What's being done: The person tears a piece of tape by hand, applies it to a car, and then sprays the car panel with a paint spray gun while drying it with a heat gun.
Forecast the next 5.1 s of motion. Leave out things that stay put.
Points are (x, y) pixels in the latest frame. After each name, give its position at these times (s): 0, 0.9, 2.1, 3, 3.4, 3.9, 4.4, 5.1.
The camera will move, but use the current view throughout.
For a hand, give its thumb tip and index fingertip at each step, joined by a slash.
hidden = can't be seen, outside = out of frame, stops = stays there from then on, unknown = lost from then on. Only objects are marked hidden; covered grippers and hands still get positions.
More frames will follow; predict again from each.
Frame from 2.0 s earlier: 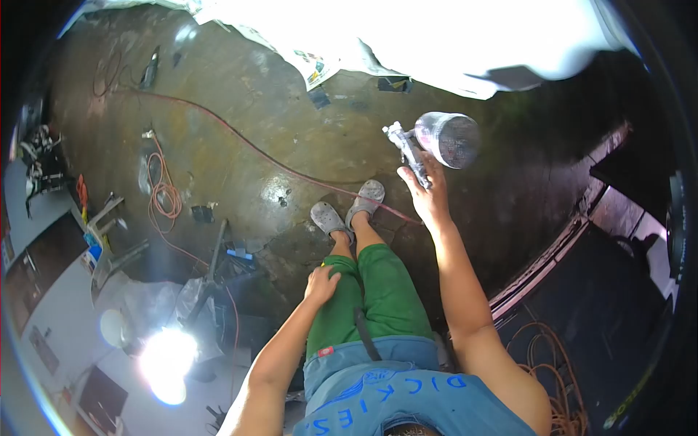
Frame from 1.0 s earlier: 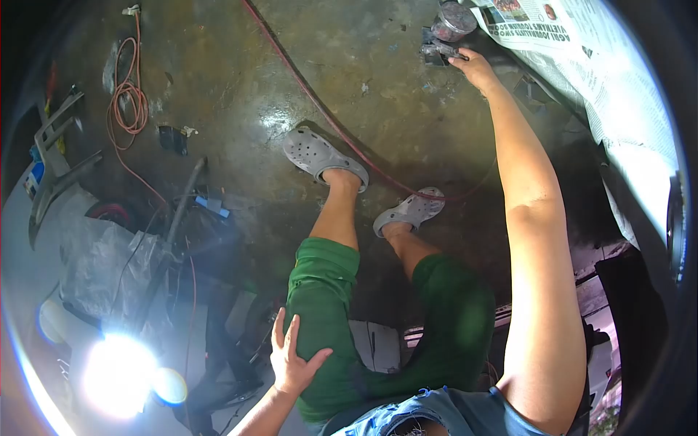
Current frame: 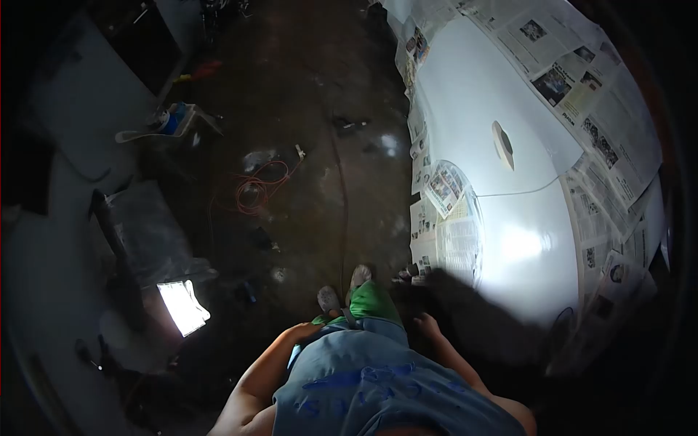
left hand: (324, 325)/(320, 332) (289, 236)/(295, 245) (250, 135)/(251, 140) (311, 139)/(307, 138) (362, 261)/(364, 256) (379, 331)/(380, 326) (414, 400)/(410, 400) (461, 409)/(457, 405)
right hand: (414, 319)/(416, 316) (373, 99)/(372, 98) (342, 103)/(347, 102) (272, 271)/(271, 270) (292, 323)/(289, 320) (295, 342)/(295, 341) (313, 416)/(314, 414) outside

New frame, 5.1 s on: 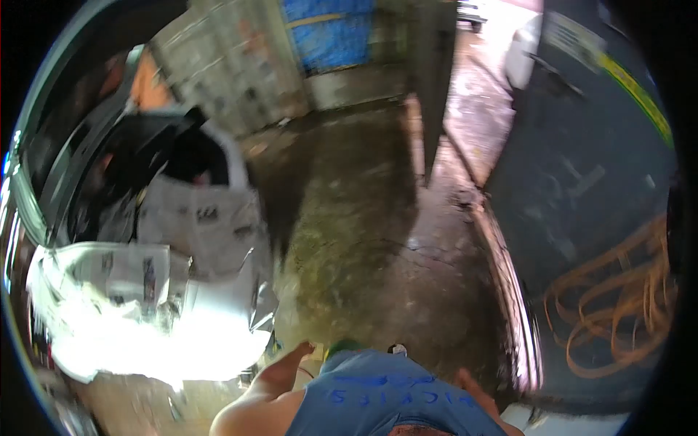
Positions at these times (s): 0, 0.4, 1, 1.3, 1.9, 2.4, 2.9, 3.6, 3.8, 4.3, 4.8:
roll of masking tape: hidden (142, 193) (141, 197) (131, 176) (409, 107) (493, 106) (492, 109) (494, 89) (501, 82) (512, 77) (507, 82)
left hand: (316, 342)/(313, 346) (329, 305)/(329, 308) (144, 201)/(141, 204) (140, 180)/(134, 181) (401, 120)/(403, 117) (486, 107)/(490, 102) (489, 109)/(489, 107) (489, 92)/(488, 94) (494, 81)/(496, 84) (509, 74)/(510, 75) (504, 79)/(504, 80)
right hand: (457, 365)/(458, 367) (454, 217)/(452, 219) (399, 266)/(400, 266) (380, 213)/(384, 218) (406, 115)/(406, 113) (490, 120)/(491, 118) (492, 112)/(491, 116) (495, 87)/(494, 86) (502, 81)/(500, 81) (515, 81)/(512, 81) (511, 85)/(509, 87)

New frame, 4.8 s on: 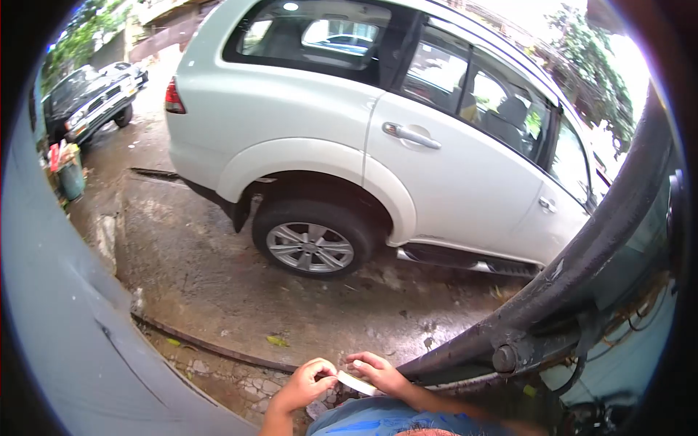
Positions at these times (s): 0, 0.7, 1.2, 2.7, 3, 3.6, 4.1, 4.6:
roll of masking tape: (356, 383) (338, 356) (340, 362) hidden outside outside hidden hidden
small strip of masking tape: hidden hidden (313, 357) outside outside hidden hidden hidden
left hand: (336, 381)/(333, 378) (324, 361)/(322, 353) (308, 350)/(306, 350) outside outside unknown
right hand: (355, 364)/(346, 363) (340, 371)/(334, 355) (343, 371)/(342, 362) outside outside outside unknown

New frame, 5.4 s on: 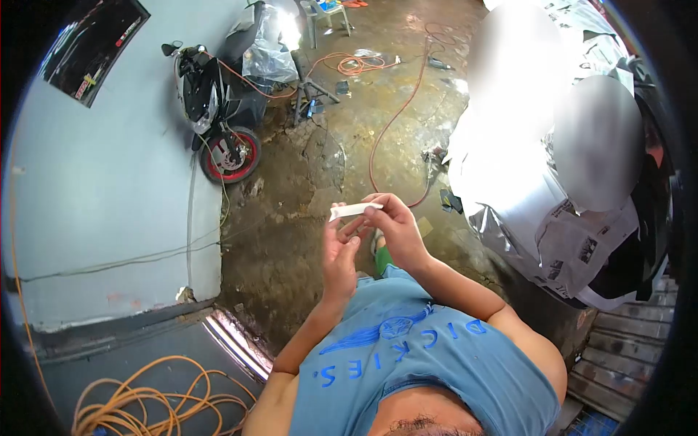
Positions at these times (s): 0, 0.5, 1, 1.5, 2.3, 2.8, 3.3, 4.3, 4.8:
small strip of masking tape: (356, 209) (348, 77) (386, 51) (419, 54) (472, 87) (483, 127) (482, 133) stops
left hand: (357, 237)/(336, 205) (332, 77)/(341, 76) (376, 46)/(382, 48) (413, 47)/(417, 52) (467, 81)/(468, 84) (384, 143)/(387, 131) (363, 139)/(370, 130) stops
right hand: (370, 208)/(367, 204) (353, 73)/(351, 73) (382, 55)/(390, 52) (413, 53)/(422, 57) (470, 85)/(471, 90) (480, 127)/(481, 129) (482, 132)/(482, 134) stops

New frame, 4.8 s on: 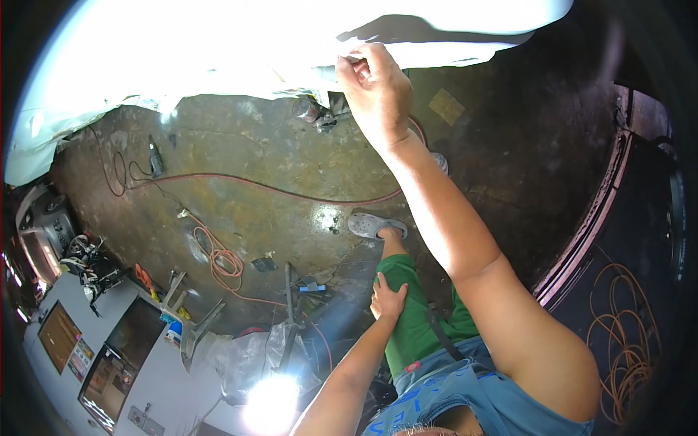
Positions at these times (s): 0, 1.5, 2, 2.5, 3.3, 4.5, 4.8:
small strip of masking tape: (350, 54) (347, 51) (348, 51) (348, 49) (348, 50) (432, 110) (424, 114)
right hand: (340, 61)/(352, 54) (339, 59)/(348, 55) (343, 58)/(348, 53) (343, 55)/(349, 53) (342, 58)/(350, 55) (437, 115)/(443, 110) (427, 120)/(431, 113)

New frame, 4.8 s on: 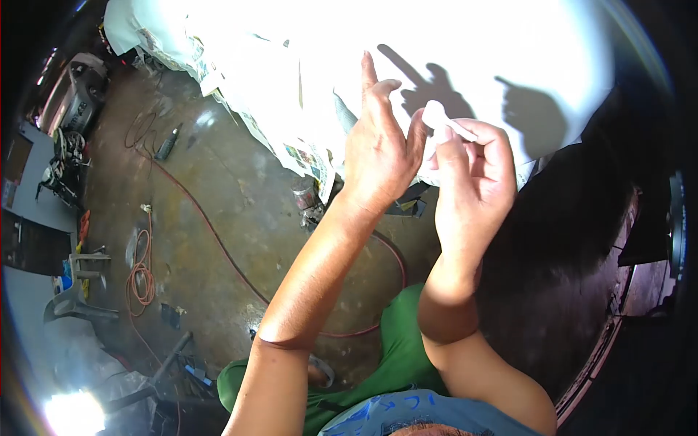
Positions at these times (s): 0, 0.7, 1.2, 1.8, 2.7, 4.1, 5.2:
small strip of masking tape: (441, 120) (486, 126) (478, 128) (378, 146) (358, 228) (374, 257) hidden
left hand: (422, 116)/(390, 83) (436, 99)/(403, 67) (429, 85)/(391, 54) (353, 232)/(345, 229) (349, 225)/(352, 222) (376, 245)/(375, 257) (339, 316)/(346, 316)
right hand: (443, 132)/(450, 123) (486, 139)/(493, 133) (479, 141)/(486, 134) (387, 156)/(390, 147) (351, 229)/(353, 232) (319, 108)/(323, 103) (325, 224)/(333, 215)

